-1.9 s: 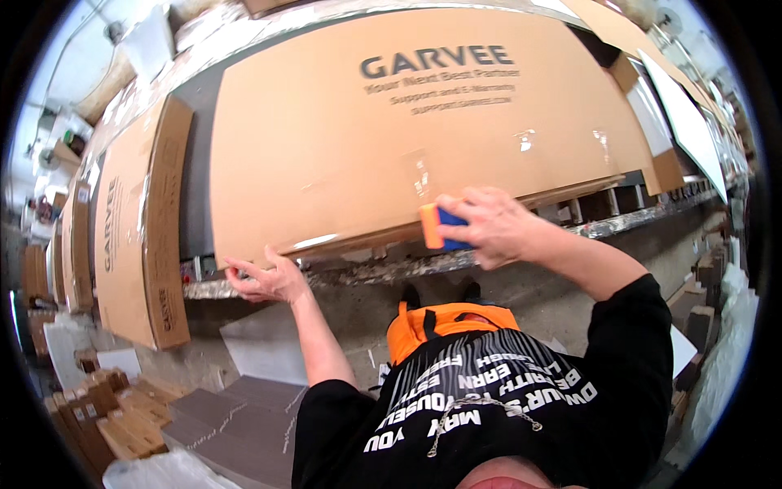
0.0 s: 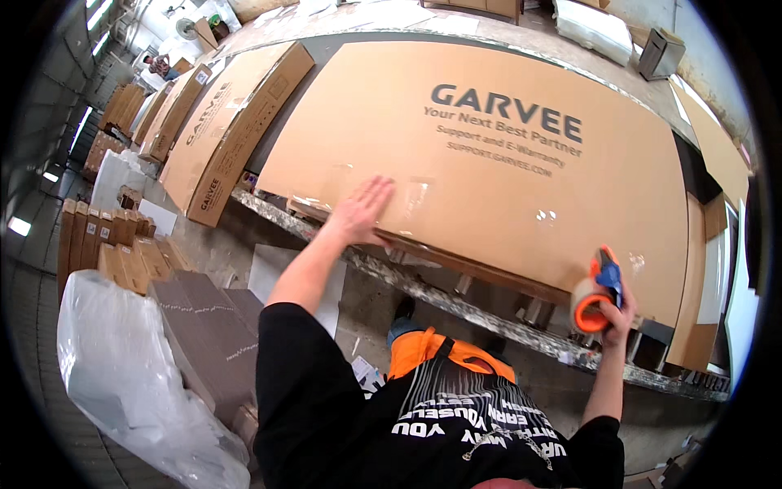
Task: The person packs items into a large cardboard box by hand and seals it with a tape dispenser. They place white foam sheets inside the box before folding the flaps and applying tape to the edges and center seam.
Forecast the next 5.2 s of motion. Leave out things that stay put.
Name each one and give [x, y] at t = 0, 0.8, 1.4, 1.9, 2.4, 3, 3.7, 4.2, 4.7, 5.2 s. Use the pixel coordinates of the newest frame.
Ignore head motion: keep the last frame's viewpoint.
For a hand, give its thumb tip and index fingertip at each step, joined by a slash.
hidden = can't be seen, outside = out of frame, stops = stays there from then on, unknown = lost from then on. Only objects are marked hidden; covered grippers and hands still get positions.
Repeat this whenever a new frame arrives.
large GARVEE cardboard box: [483, 165] [478, 132] [504, 150] [470, 166] [481, 198] [466, 250] [424, 261] [406, 248] [417, 197] [412, 176]
blue and orange tape dispenser: [599, 293] [527, 235] [500, 141] stops
left hand: [388, 252]/[391, 188] [351, 143]/[359, 101] [508, 237]/[505, 197] [504, 230]/[506, 201] [448, 253]/[452, 230] [374, 360]/[356, 334] [316, 359]/[313, 351] [253, 286]/[255, 282] [285, 245]/[281, 231] [368, 279]/[391, 244]
right hand: [614, 315]/[624, 276] [524, 214]/[547, 195] [615, 136]/[623, 131] [624, 129]/[630, 128] [632, 183]/[642, 181] [603, 313]/[614, 309] [563, 343]/[570, 346] [441, 400]/[465, 415] [480, 340]/[507, 348] [486, 371]/[487, 356]

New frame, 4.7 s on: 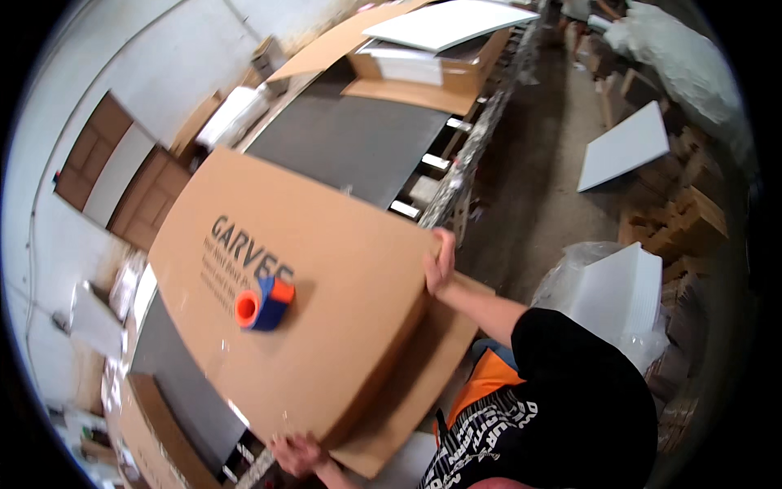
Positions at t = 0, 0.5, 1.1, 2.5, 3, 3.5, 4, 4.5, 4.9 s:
large GARVEE cardboard box: [293, 306] [274, 307] [254, 306] stops
blue and orange tape dispenser: [263, 304] [263, 304] [263, 304] [284, 249] [421, 299] [421, 354] [305, 439] [420, 328] [434, 310]
left hand: [297, 436]/[283, 436] [352, 365]/[318, 328] [378, 347]/[353, 300] [383, 330]/[358, 286] [362, 341]/[340, 301] [336, 387]/[312, 351] [304, 433]/[273, 416] [297, 451]/[268, 434] [296, 463]/[266, 443]
right hand: [425, 258]/[436, 232] [465, 259]/[454, 261] [371, 202]/[379, 209] [294, 249]/[284, 236] [410, 297]/[409, 283] [415, 359]/[414, 343] [302, 435]/[303, 424] [423, 331]/[414, 302] [426, 309]/[418, 298]

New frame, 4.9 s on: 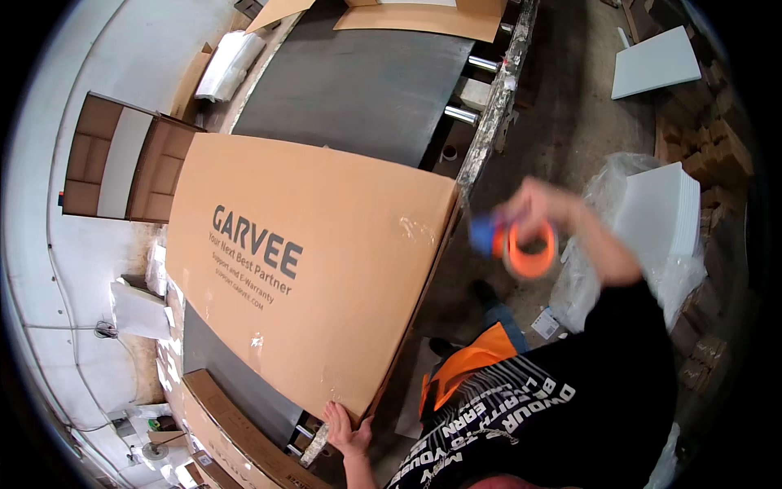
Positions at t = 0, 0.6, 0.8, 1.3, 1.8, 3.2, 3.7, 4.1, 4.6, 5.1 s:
blue and orange tape dispenser: [516, 242] [430, 331] [395, 401] [347, 428] [339, 414] [351, 446] [390, 418] [315, 424] [494, 402] [466, 262]
left hand: [369, 415]/[337, 401] [447, 241]/[441, 231] [418, 309]/[414, 296] [364, 416]/[367, 402] [354, 412]/[375, 403] [349, 440]/[365, 424] [345, 424]/[363, 429] [338, 426]/[358, 429] [401, 332]/[409, 301] unknown
right hand: [506, 241]/[494, 227] [437, 338]/[437, 306] [401, 406]/[403, 376] [345, 438]/[354, 418] [331, 429]/[341, 412] [355, 444]/[354, 426] [387, 428]/[390, 407] [323, 436]/[321, 423] [489, 410]/[500, 391] [473, 266]/[464, 240]

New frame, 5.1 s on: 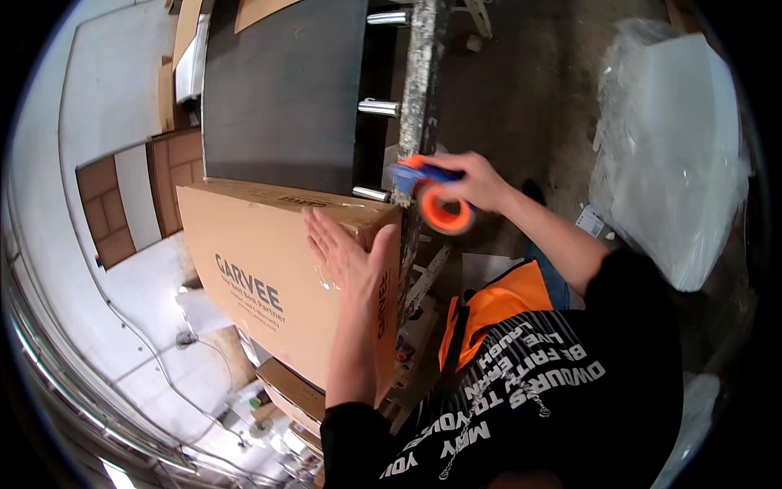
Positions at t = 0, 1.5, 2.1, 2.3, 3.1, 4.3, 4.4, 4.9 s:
large GARVEE cardboard box: [287, 287] [287, 287] [305, 266] [295, 272] [259, 213] [279, 216] [273, 222] [272, 264]
blue and orange tape dispenser: [431, 193] [427, 299] [352, 247] [315, 197] [239, 225] [239, 225] [207, 177] [223, 192]
right hand: [443, 196]/[426, 166] [449, 304]/[407, 285] [368, 252]/[349, 209] [328, 196]/[307, 165] [248, 221]/[240, 199] [206, 122]/[203, 111] [209, 169]/[205, 154] [306, 257]/[280, 228]

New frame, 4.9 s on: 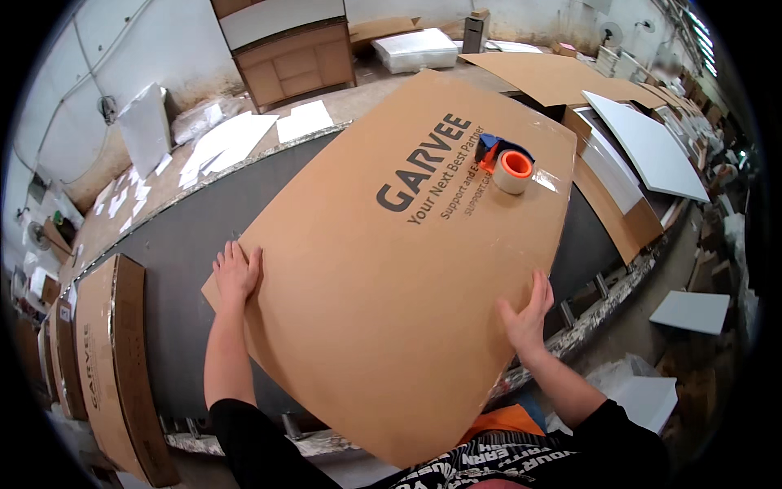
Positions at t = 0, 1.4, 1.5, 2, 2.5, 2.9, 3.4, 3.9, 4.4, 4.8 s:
large GARVEE cardboard box: [409, 257] [480, 331] [489, 348] [481, 326] [478, 291] [478, 280] [467, 260] [426, 271] stops
blue and orange tape dispenser: [506, 164] [506, 164] [506, 164] [506, 164] [506, 164] [506, 164] [506, 164] [460, 176] [584, 222] [591, 348]
left hand: [253, 250]/[231, 245] [321, 431]/[322, 435] [353, 460]/[353, 462] outside/[354, 479] [403, 458]/[399, 451] [514, 397]/[526, 359] [558, 367]/[569, 319] [565, 367]/[584, 317] [550, 363]/[564, 312] [541, 362]/[548, 315]
right hand: [502, 308]/[538, 275] [588, 371]/[601, 345] [589, 405]/[607, 368] [585, 417]/[601, 394] [611, 331]/[613, 317] [599, 322]/[607, 306] [609, 305]/[600, 299] [475, 169]/[459, 149] [598, 239]/[588, 215] [595, 359]/[593, 348]

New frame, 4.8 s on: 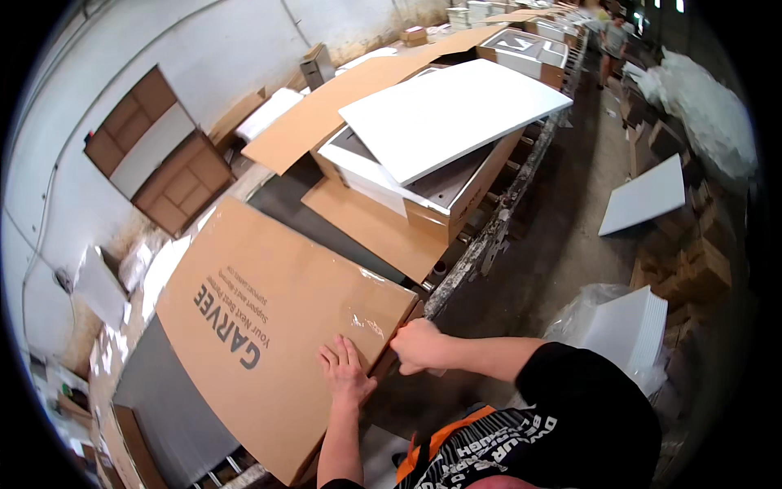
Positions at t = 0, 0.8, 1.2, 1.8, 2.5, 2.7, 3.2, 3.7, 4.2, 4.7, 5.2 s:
blue and orange tape dispenser: [418, 352] [261, 443] [370, 452] [412, 292] [373, 399] [350, 431] outside outside outside outside [401, 433]
left hand: [371, 380]/[344, 342] [305, 461]/[262, 437] [304, 467]/[263, 442] [390, 337]/[358, 310] [392, 338]/[389, 335] [372, 364]/[379, 360] [302, 473]/[309, 465] outside/[288, 482] outside outside [361, 362]/[348, 325]
right hand: [411, 366]/[411, 354] [262, 445]/[259, 427] [357, 472]/[351, 462] [418, 289]/[408, 288] [375, 403]/[382, 377] [350, 438]/[360, 411] outside outside/[272, 488] outside outside [402, 442]/[414, 421]

